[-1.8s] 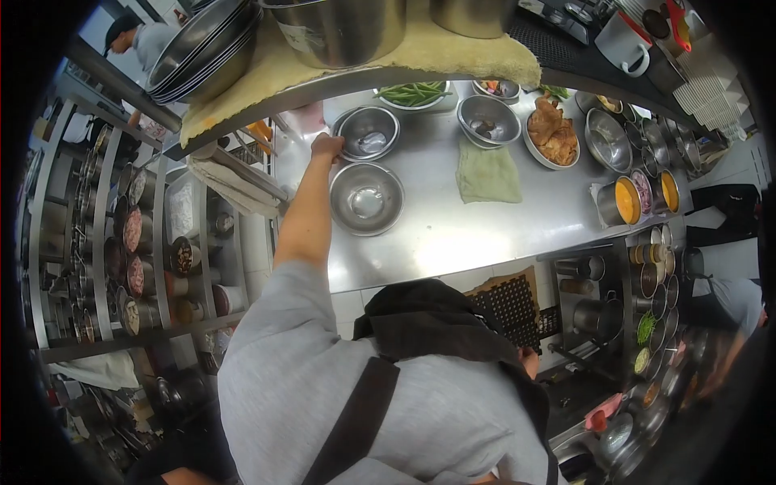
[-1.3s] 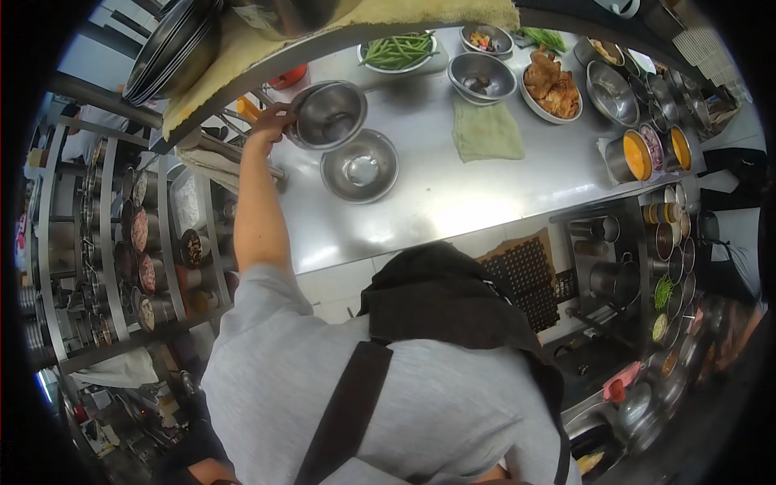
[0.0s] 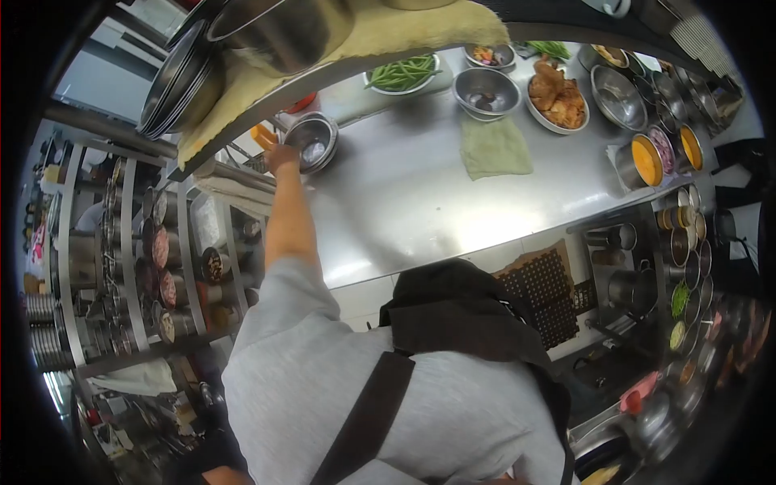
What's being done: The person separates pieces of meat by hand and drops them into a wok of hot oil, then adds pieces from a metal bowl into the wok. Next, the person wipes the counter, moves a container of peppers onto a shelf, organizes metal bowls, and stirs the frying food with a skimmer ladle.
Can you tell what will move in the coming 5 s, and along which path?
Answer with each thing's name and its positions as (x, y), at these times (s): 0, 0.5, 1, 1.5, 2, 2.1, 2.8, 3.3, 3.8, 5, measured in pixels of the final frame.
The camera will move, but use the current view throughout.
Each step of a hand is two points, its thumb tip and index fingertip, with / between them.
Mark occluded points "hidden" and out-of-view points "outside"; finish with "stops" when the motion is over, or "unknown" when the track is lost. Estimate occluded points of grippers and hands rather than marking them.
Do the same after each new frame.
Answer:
shiny steel mixing bowl: (309, 142) (334, 143) (358, 166) (322, 180) (344, 186) (346, 185) (344, 185) (328, 183) (281, 190) (497, 141)
steel bowl with white residue: hidden hidden hidden (344, 164) (373, 180) (376, 178) (376, 184) (352, 185) (324, 187) (324, 187)
large steel mixing bowl: (319, 165) (349, 169) (374, 194) (388, 189) (402, 197) (404, 197) (401, 188) (224, 75) (170, 71) (170, 71)
left hand: (287, 144)/(280, 145) (308, 140)/(304, 133) (335, 148)/(331, 144) (322, 183)/(330, 181) (337, 195)/(341, 189) (338, 195)/(342, 188) (329, 194)/(330, 192) (299, 186)/(299, 190) (273, 214)/(277, 209) (437, 121)/(429, 127)
right hand: (533, 350)/(535, 352) (547, 292)/(551, 293) (473, 237)/(476, 234) (416, 203)/(403, 186) (410, 203)/(407, 169) (411, 203)/(405, 169) (417, 205)/(410, 185) (192, 117)/(199, 52) (236, 104)/(225, 97) (539, 361)/(541, 363)

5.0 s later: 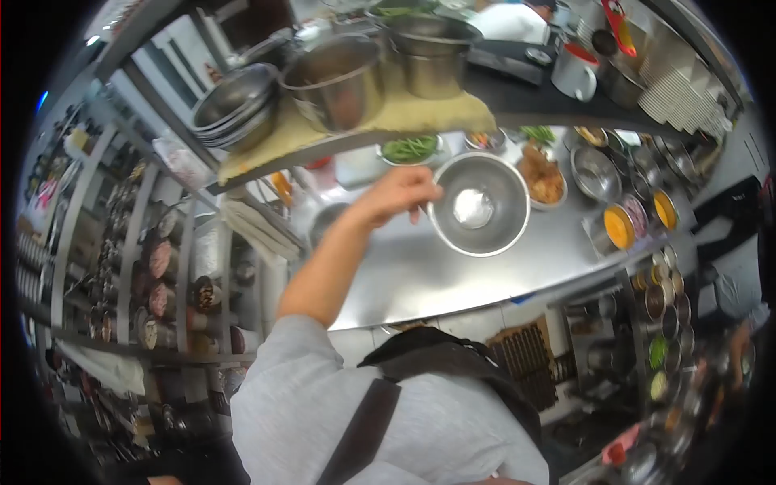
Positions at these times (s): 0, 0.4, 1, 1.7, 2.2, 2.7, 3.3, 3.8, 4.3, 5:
shiny steel mixing bowl: (478, 204) (264, 31) hidden hidden hidden hidden hidden hidden hidden hidden
left hand: (436, 186)/(429, 190) (217, 45)/(227, 47) (526, 322)/(531, 313) (536, 344)/(534, 340) (612, 351)/(610, 351) (604, 362)/(604, 361) (597, 361)/(593, 358) (616, 362)/(617, 359) (603, 361)/(601, 361) (616, 356)/(614, 357)
right hand: (516, 422)/(518, 424) (524, 365)/(525, 365) (521, 447)/(520, 447) outside outside outside outside outside outside outside

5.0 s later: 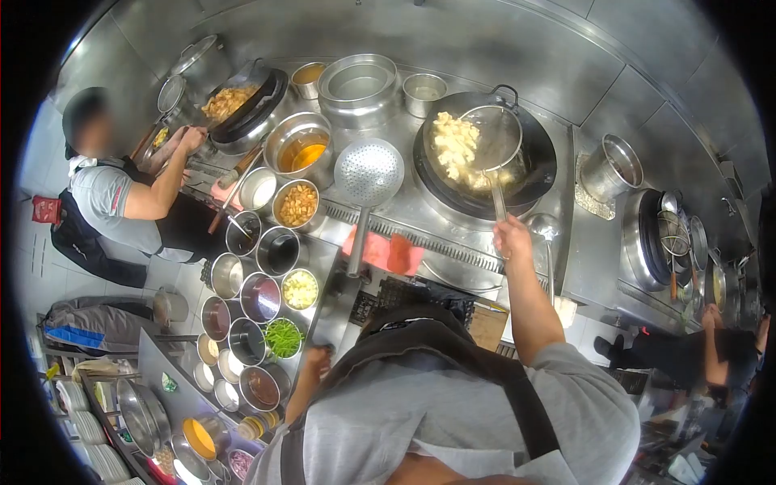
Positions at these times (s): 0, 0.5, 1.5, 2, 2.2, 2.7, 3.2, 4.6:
wire mesh skimmer ladle: (490, 141) (509, 144) (543, 148) (494, 124) (494, 119) (540, 126) (515, 141) (515, 122)
right hand: (499, 215)/(498, 215) (530, 246)/(527, 237) (543, 230)/(543, 225) (503, 197)/(501, 194) (516, 208)/(512, 203) (548, 233)/(548, 220) (516, 208)/(514, 208) (525, 193)/(522, 191)

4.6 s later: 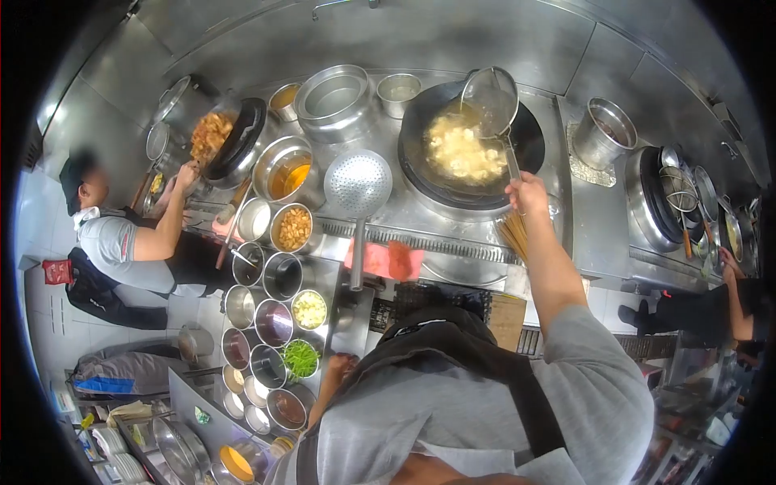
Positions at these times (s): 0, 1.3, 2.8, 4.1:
wire mesh skimmer ladle: (491, 105) (535, 117) (524, 111) (476, 106)
right hand: (513, 177)/(510, 176) (565, 209)/(564, 202) (551, 211)/(552, 198) (535, 220)/(534, 207)

